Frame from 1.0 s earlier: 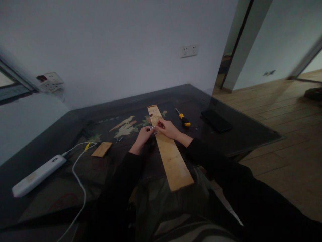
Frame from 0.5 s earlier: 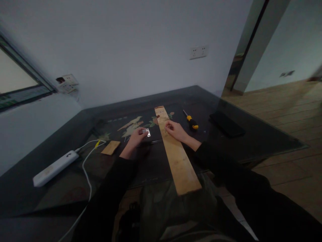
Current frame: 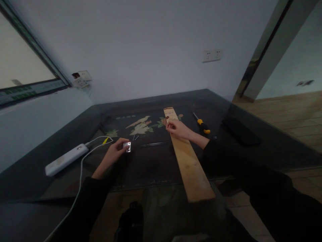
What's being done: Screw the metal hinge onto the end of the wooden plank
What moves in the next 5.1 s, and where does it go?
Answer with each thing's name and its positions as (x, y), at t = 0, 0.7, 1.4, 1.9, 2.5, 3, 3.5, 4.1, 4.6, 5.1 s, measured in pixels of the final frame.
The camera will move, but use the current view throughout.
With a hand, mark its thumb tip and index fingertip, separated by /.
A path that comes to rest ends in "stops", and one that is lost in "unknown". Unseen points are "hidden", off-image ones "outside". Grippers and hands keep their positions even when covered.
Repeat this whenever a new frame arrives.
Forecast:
small metal hinge: (128, 147) (130, 151) (132, 155) stops
long wooden plank: (183, 149) (183, 149) (183, 149) (183, 149) (183, 149) (183, 149) (181, 143) (177, 138) (166, 137) (154, 130)
left hand: (130, 146)/(130, 143) (132, 151)/(133, 152) (122, 145)/(122, 140) (123, 145)/(123, 140) (125, 143)/(126, 139) (138, 136)/(137, 130) (155, 138)/(155, 138) (149, 138)/(150, 136) (149, 138)/(150, 137) (138, 132)/(140, 130)
right hand: (167, 130)/(167, 130) (133, 138)/(133, 138) (136, 136)/(135, 136) (141, 136)/(138, 134) (155, 129)/(152, 130) (210, 160)/(203, 154) (177, 197)/(173, 175) (188, 195)/(180, 193) (183, 190)/(174, 188) (160, 168)/(157, 165)

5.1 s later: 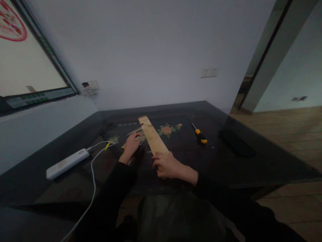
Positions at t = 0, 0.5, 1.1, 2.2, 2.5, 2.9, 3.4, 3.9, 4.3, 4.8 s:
yellow and black screwdriver: (199, 134) (199, 134) (199, 134) (197, 131) (197, 133) (194, 131) (171, 133) (154, 127) (128, 130) (132, 132)
left hand: (139, 139)/(141, 137) (143, 142)/(144, 140) (144, 145)/(145, 141) (136, 141)/(136, 137) (136, 141)/(136, 136) (137, 143)/(136, 137) (169, 141)/(170, 140) (159, 127)/(162, 128) (129, 131)/(128, 131) (133, 135)/(132, 133)
right hand: (158, 174)/(155, 171) (151, 162)/(149, 161) (147, 160)/(148, 156) (194, 134)/(197, 128) (197, 136)/(198, 128) (195, 133)/(193, 128) (176, 131)/(172, 127) (175, 131)/(171, 128) (170, 138)/(168, 139) (170, 141)/(168, 139)

